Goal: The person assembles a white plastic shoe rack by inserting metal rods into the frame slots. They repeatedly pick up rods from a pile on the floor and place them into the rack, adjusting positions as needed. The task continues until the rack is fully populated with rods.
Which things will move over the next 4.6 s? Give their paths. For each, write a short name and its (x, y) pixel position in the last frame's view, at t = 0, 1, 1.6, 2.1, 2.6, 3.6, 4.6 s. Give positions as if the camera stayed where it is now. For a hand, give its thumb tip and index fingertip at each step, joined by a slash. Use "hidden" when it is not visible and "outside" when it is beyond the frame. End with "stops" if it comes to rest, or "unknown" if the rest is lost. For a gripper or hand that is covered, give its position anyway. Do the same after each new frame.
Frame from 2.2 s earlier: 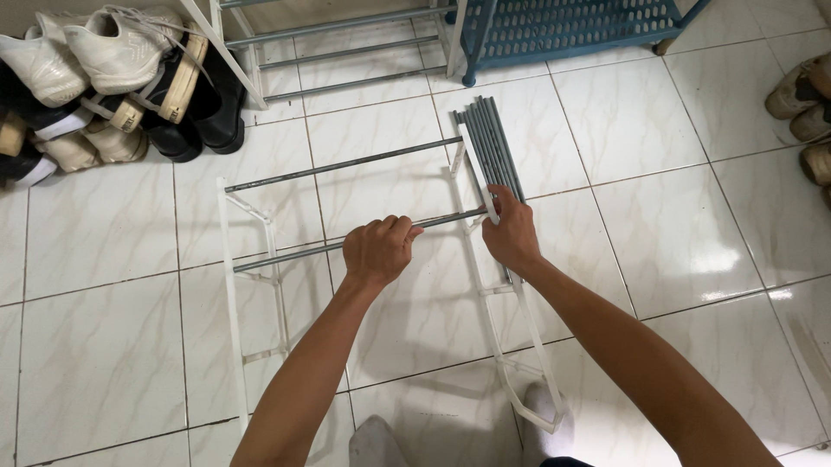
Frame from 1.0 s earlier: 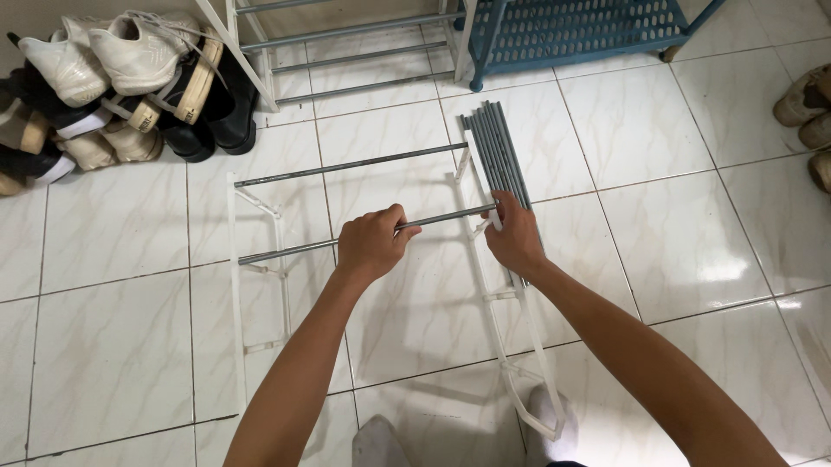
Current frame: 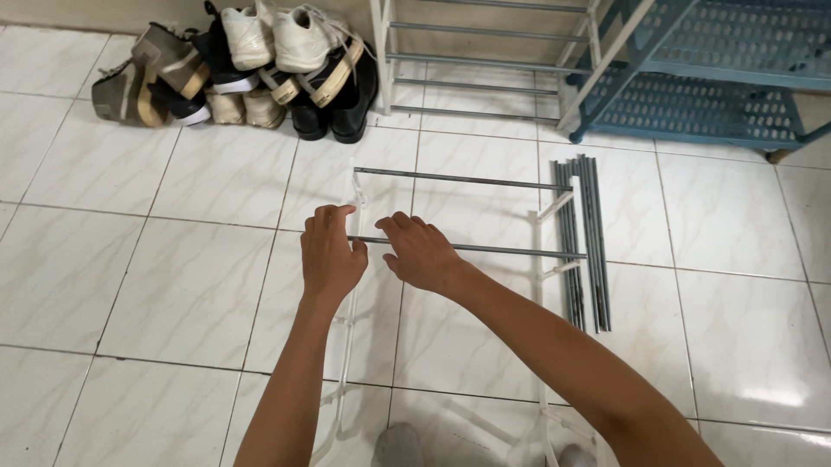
gray metal rod: (467, 248) (469, 247) (468, 247) (472, 246) (461, 252) (460, 251) (556, 221)
white plastic rack side frame: (343, 324) (338, 298) (334, 299) stops
left hand: (356, 243)/(353, 210) (343, 238)/(338, 228) (339, 241)/(335, 217) (338, 242)/(336, 219) (336, 243)/(332, 219) (333, 242)/(330, 219) (349, 242)/(338, 214)
right hand: (390, 260)/(382, 227) (355, 235)/(369, 238) (373, 241)/(382, 238) (367, 241)/(379, 239) (366, 255)/(376, 238) (375, 248)/(386, 238) (452, 234)/(458, 228)

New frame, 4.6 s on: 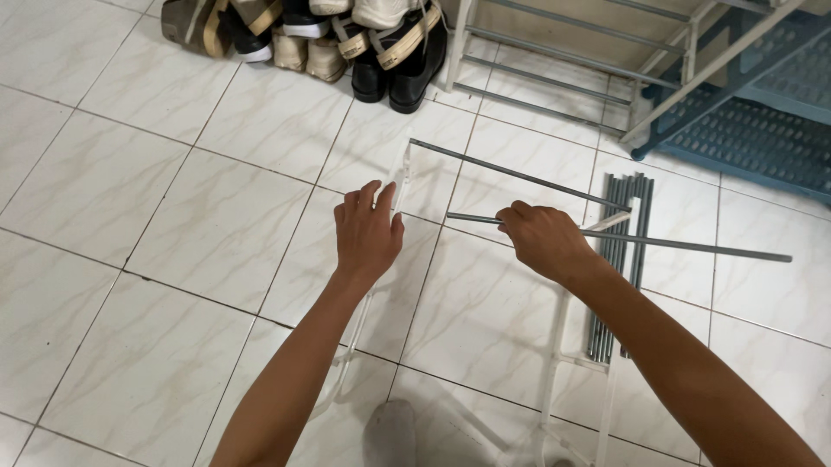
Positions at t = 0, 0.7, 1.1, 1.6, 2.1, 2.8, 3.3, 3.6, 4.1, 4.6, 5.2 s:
gray metal rod: (619, 237) (759, 155) (769, 184) (650, 280) (638, 272) hidden hidden hidden hidden hidden hidden
dark gray metal rod: (521, 175) (521, 175) (521, 175) (521, 175) (521, 175) (521, 175) (504, 189) (484, 206) (484, 221) stops
white plastic rack side frame: (591, 350) (591, 350) (591, 350) (582, 355) (586, 352) (586, 348) (556, 359) (552, 376) (558, 380) stops
white plastic rack side frame: (369, 275) (394, 274) stops
left hand: (398, 217)/(393, 186) (635, 267)/(619, 264) (697, 313)/(675, 307) (629, 300)/(643, 251) (635, 299)/(648, 249) (646, 281)/(639, 247) (563, 236)/(571, 204) (539, 239)/(536, 225) (552, 250)/(551, 237) (562, 252)/(548, 241) (569, 246)/(541, 239)
right hand: (504, 229)/(511, 224) (675, 264)/(673, 236) (698, 274)/(692, 267) (637, 292)/(643, 290) (616, 302)/(619, 298) (656, 234)/(639, 232) (606, 275)/(613, 263) (593, 286)/(625, 257) (591, 273)/(597, 239) (595, 272)/(602, 246) (598, 270)/(601, 245)

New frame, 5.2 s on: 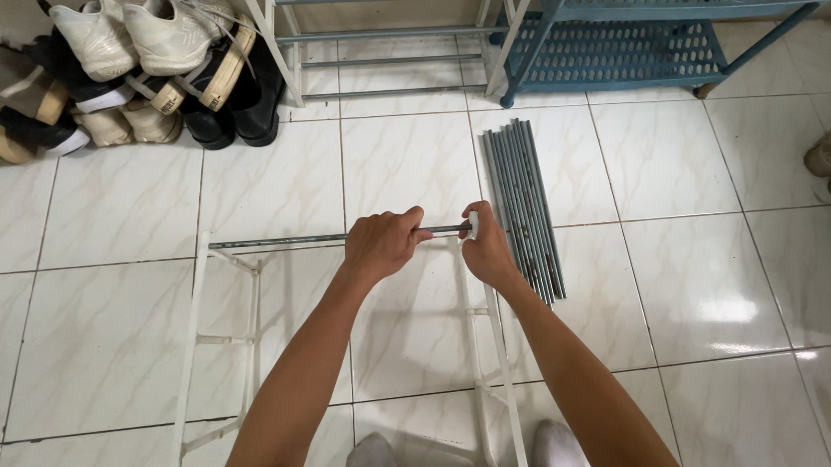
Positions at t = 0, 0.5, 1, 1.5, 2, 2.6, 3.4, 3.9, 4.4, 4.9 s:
dark gray metal rod: (340, 237) (342, 243) (339, 241) (304, 229) (307, 244) (320, 241) stops
white plastic rack side frame: (488, 350) (489, 352) (486, 352) (475, 352) (496, 326) (491, 322) (450, 250) (432, 207) (479, 196) (578, 209)
left hand: (431, 232)/(403, 235) (441, 242)/(429, 233) (440, 233)/(426, 235) (404, 203)/(387, 201) (362, 240)/(381, 224) (458, 280)/(457, 250) (388, 227)/(380, 242) (367, 221)/(357, 224) (419, 233)/(407, 205) (512, 188)/(520, 165)
right hand: (474, 239)/(467, 215) (474, 242)/(466, 214) (473, 242)/(466, 219) (510, 240)/(504, 218) (518, 205)/(509, 175) (502, 189)/(492, 160) (486, 238)/(486, 207) (451, 280)/(459, 246) (508, 271)/(506, 239) (555, 273)/(562, 251)

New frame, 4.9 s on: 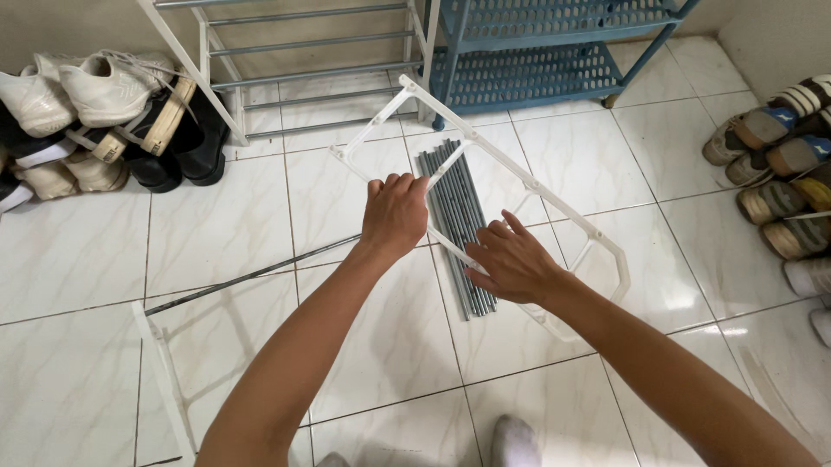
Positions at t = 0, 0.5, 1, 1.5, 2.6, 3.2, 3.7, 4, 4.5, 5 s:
dark gray metal rod: (265, 271) (265, 271) (265, 271) (265, 271) (330, 271) (427, 245) (470, 254) (505, 292) (511, 316) (510, 321)
white plastic rack side frame: (487, 214) (531, 217) (535, 233) stops
white plastic rack side frame: (169, 387) (169, 387) (169, 387) (169, 387) (200, 375) (277, 362) (303, 379) (324, 375) (325, 356) (325, 354)
left hand: (418, 201)/(424, 180) (484, 247)/(493, 217) (482, 259)/(486, 233) (458, 258)/(464, 232) (299, 280)/(302, 280) (361, 255)/(358, 246) (340, 260)/(328, 244) (378, 256)/(365, 255) (394, 260)/(384, 257) (403, 258)/(392, 257)
right hand: (468, 274)/(473, 253) (502, 234)/(509, 230) (499, 239)/(508, 231) (480, 232)/(488, 221) (363, 279)/(362, 255) (392, 253)/(392, 243) (420, 258)/(423, 246) (397, 257)/(403, 249) (413, 259)/(418, 266) (414, 263)/(428, 257)

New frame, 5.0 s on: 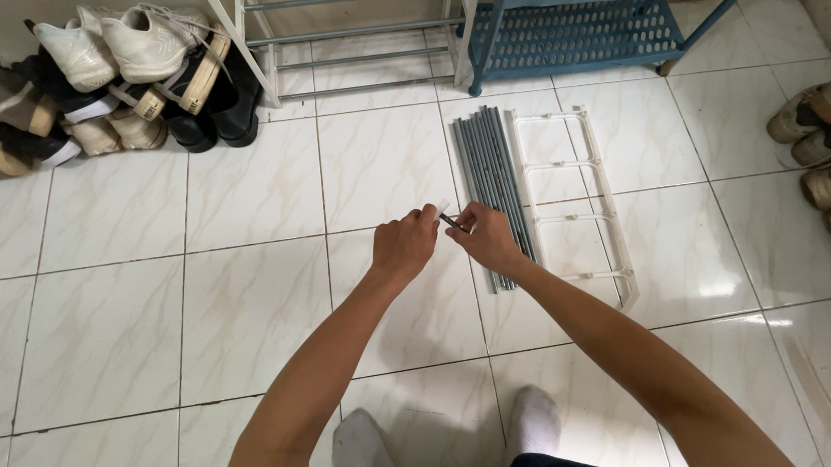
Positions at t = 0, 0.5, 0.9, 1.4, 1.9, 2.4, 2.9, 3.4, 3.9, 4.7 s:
dark gray metal rod: (540, 293) (550, 322) (542, 316) (554, 321) (547, 306) (550, 298) (548, 296) (547, 294) (550, 289) (552, 301)
white plastic rack side frame: (357, 311) (325, 314) stops
left hand: (436, 222)/(425, 221) (429, 225)/(430, 218) (431, 226)/(438, 209) (441, 225)/(439, 222) stops
right hand: (447, 228)/(461, 223) (462, 224)/(470, 231) (455, 224)/(468, 219) (467, 222)/(473, 228) (462, 225)/(471, 229) (463, 218)/(470, 226) (462, 223)/(473, 227) (466, 221)/(461, 231) (460, 226)/(469, 226) (463, 215)/(464, 225)

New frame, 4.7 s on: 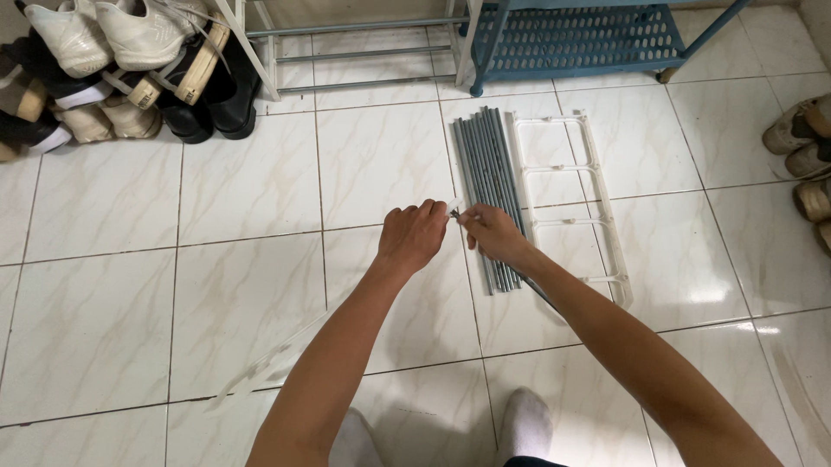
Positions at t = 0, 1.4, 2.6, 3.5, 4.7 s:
dark gray metal rod: (551, 305) (544, 303) (622, 213) (629, 279) (676, 258)
white plastic rack side frame: (325, 315) (414, 221) (496, 190) (538, 191) (534, 187)
left hand: (444, 218)/(435, 220) (320, 101)/(331, 103) (397, 208)/(426, 178) (490, 228)/(486, 201) (511, 210)/(512, 203)
right hand: (465, 216)/(465, 226) (446, 243)/(463, 261) (509, 195)/(517, 182) (562, 199)/(572, 202) (586, 188)/(602, 180)

